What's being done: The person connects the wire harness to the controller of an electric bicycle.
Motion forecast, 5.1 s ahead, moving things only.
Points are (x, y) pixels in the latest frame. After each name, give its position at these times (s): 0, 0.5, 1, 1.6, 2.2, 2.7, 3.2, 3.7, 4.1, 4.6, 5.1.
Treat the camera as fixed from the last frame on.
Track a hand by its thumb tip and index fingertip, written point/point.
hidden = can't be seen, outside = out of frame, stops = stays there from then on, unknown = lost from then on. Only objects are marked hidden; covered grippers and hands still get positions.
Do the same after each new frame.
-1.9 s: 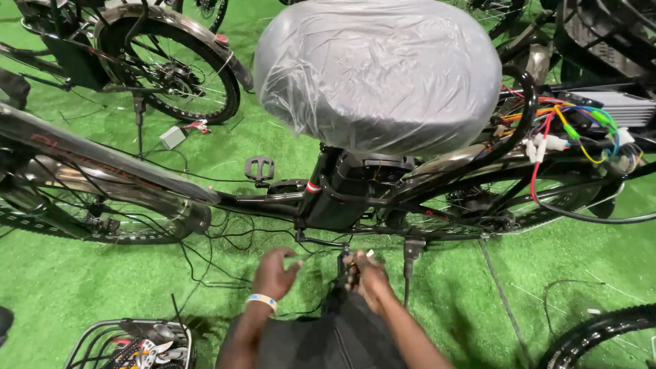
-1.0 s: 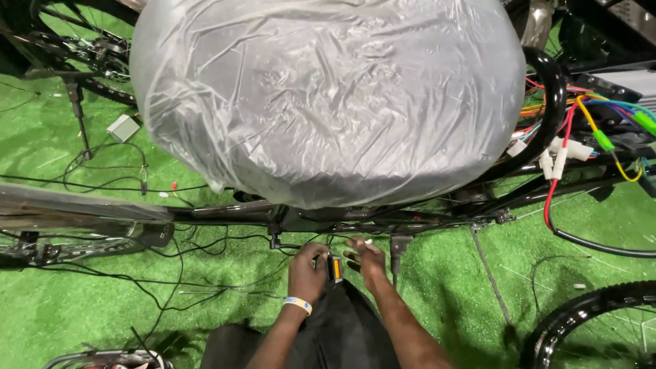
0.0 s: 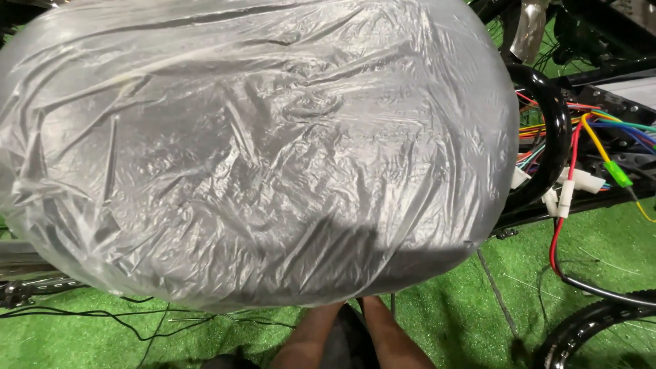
silver controller box with colored wires: (633, 94) (633, 94) (633, 94) (633, 94) (633, 94) (633, 94) (633, 94) (633, 94) (633, 94) (633, 94) (620, 118)
thin black cable with small white connector: hidden hidden hidden (386, 244) (377, 239) (484, 224) (504, 189) (471, 182) (459, 139) (470, 125) (471, 120)
left hand: (335, 257)/(335, 256) (291, 277)/(294, 272) (342, 260)/(342, 253) (376, 242)/(368, 238) (372, 245)/(380, 244) (383, 276)/(363, 250) (482, 188)/(485, 179) (446, 178)/(453, 172) (449, 138)/(479, 135) (482, 135)/(478, 122) (482, 130)/(475, 118)
right hand: (368, 284)/(365, 283) (387, 335)/(382, 331) (346, 295)/(340, 291) (403, 253)/(402, 248) (390, 225)/(401, 218) (527, 219)/(504, 212) (521, 212)/(523, 193) (515, 215)/(517, 199) outside (546, 123)/(527, 107) (653, 67)/outside

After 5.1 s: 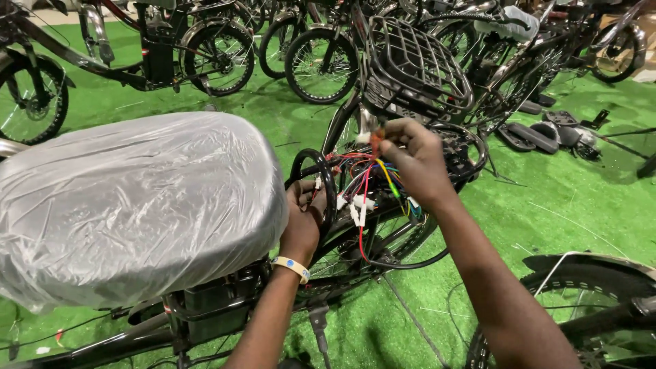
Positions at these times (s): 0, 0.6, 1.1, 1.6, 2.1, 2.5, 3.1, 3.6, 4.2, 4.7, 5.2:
silver controller box with colored wires: (400, 169) (401, 162) (395, 160) (402, 155) (405, 153) (407, 157) (388, 153) (392, 153) (388, 157) (402, 149) (435, 142)
thin black cable with small white connector: (316, 189) (314, 195) (314, 196) (309, 184) (314, 188) (307, 188) (304, 194) (300, 229) (297, 227) (302, 229) (306, 207)
thick black cable with red lead: (415, 265) (406, 241) (394, 215) (409, 229) (416, 225) (411, 257) (412, 252) (415, 260) (406, 257) (404, 257) (412, 247)
left hand: (323, 194)/(319, 187) (324, 194)/(330, 185) (325, 201)/(334, 190) (319, 183)/(312, 182) (322, 194)/(316, 185) (313, 188)/(297, 181) (303, 200)/(311, 202) (298, 232)/(311, 240) (311, 252)/(302, 238) (297, 246)/(306, 244) (310, 209)/(320, 203)
right hand: (382, 143)/(379, 128) (436, 108)/(446, 98) (426, 83)/(436, 67) (434, 91)/(442, 82) (452, 93)/(462, 84) (410, 122)/(424, 101) (397, 120)/(397, 109) (396, 125)/(395, 113) (368, 134)/(373, 134) (379, 130)/(386, 129) (409, 136)/(417, 130)

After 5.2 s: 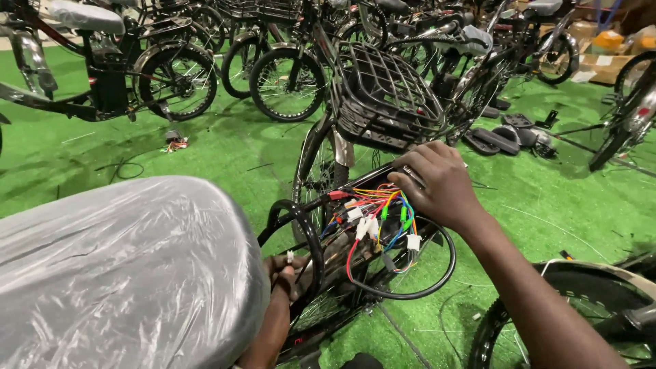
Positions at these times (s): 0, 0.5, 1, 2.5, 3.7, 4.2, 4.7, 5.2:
silver controller box with colored wires: (418, 174) (419, 190) (428, 192) stops
thin black cable with small white connector: (290, 259) (297, 265) (314, 248) (335, 252) (324, 253) (299, 264) (306, 280) (305, 271)
thick black cable with red lead: (410, 296) (405, 311) (406, 320) stops
left hand: (294, 262)/(305, 253) (322, 253)/(329, 250) (322, 254)/(326, 237) (329, 258)/(329, 251) (322, 263)/(320, 254) (293, 285)/(281, 262) (283, 306)/(263, 311) (302, 265)/(309, 247)
right hand: (393, 176)/(400, 167) (391, 191)/(391, 186) (370, 242)/(363, 237) (410, 237)/(385, 243) (409, 240)/(384, 246) (408, 247)/(389, 247) (406, 248)/(390, 248) (420, 242)/(427, 203)

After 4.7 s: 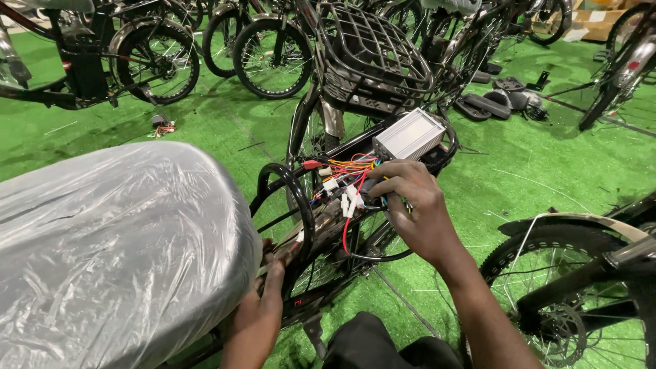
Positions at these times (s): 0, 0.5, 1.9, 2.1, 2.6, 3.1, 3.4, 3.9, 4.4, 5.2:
thin black cable with small white connector: (297, 240) (294, 227) (297, 237) (296, 226) (304, 225) (305, 210) (309, 196) (312, 197) (322, 192) (338, 196)
thick black cable with red lead: (390, 258) (390, 258) (390, 258) (390, 258) (417, 249) (471, 185) (479, 185) (477, 184) (491, 184) (496, 195)
left hand: (276, 262)/(258, 272) (291, 222)/(297, 205) (285, 245)/(300, 242) (302, 226)/(307, 212) (319, 228)/(313, 212) (322, 216)/(315, 188) (335, 209)/(323, 171) (330, 204)/(324, 174) (337, 208)/(336, 156) (337, 208)/(340, 191)
right hand: (390, 199)/(374, 199) (399, 185)/(406, 149) (432, 190)/(440, 183) (437, 205)/(446, 204) (389, 253)/(386, 252) (472, 178)/(464, 176) (486, 174)/(478, 172) (489, 176)/(482, 172) (506, 161)/(502, 158) (512, 196)/(502, 194)

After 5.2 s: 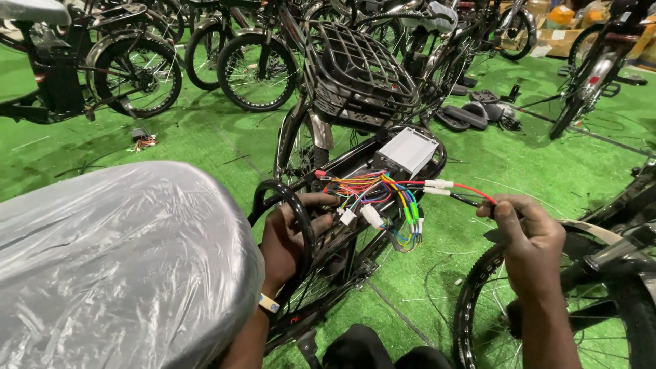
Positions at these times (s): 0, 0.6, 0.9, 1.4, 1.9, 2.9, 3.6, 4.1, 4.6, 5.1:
silver controller box with colored wires: (406, 153) (402, 153) (402, 153) (399, 150) (400, 148) (398, 146) (386, 141) (387, 144) (385, 147) (390, 143)
thick black cable with red lead: (487, 205) (442, 238) stops
left hand: (330, 222)/(333, 203) (330, 230)/(329, 200) (321, 223)/(322, 206) (278, 189)/(309, 195) (302, 226)/(295, 211) (331, 212)/(325, 205) (323, 208)/(324, 204) (330, 209)/(328, 204) (321, 204)/(321, 199) (314, 203)/(315, 200)
right hand: (501, 205)/(491, 204) (355, 237)/(350, 223) (354, 211)/(351, 205) (367, 203)/(347, 201) (369, 212)/(353, 201) (343, 207)/(340, 202) (350, 200)/(348, 194) (339, 209)/(332, 181) (340, 215)/(332, 198) (343, 194)/(334, 187)

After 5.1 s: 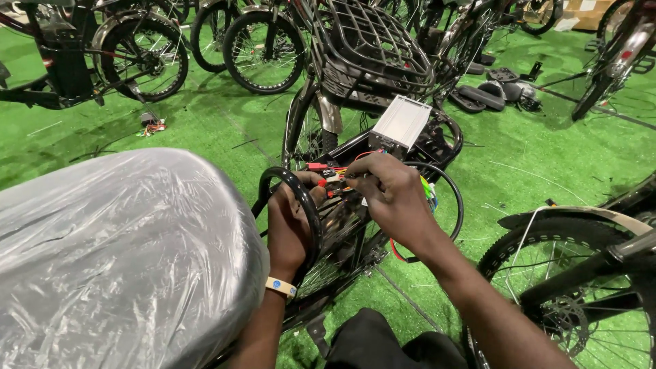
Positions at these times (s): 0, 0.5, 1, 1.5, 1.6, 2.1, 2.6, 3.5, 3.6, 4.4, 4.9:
silver controller box with colored wires: (401, 124) (399, 126) (398, 125) (399, 127) (399, 127) (401, 126) (400, 127) (400, 126) (399, 126) (419, 111) (446, 117)
thick black cable with red lead: (457, 225) (457, 225) (457, 225) (457, 225) (457, 225) (457, 225) (457, 225) (457, 225) (457, 225) (425, 242) (448, 228)
left hand: (321, 188)/(322, 185) (326, 190)/(324, 183) (275, 181)/(307, 177) (307, 182)/(306, 176) (304, 176)/(305, 174) (337, 199)/(323, 187) (342, 196)/(333, 185) (321, 191)/(315, 185) (327, 194)/(317, 186) (311, 194)/(303, 187) (315, 204)/(320, 203)
right hand: (351, 179)/(342, 172) (351, 196)/(348, 168) (356, 189)/(355, 161) (347, 199)/(341, 188) (348, 200)/(343, 191) (346, 194)/(347, 188) (344, 195)/(347, 188) (343, 192)/(348, 188) (342, 194)/(344, 188) (376, 160)/(380, 160) (393, 167)/(394, 144)

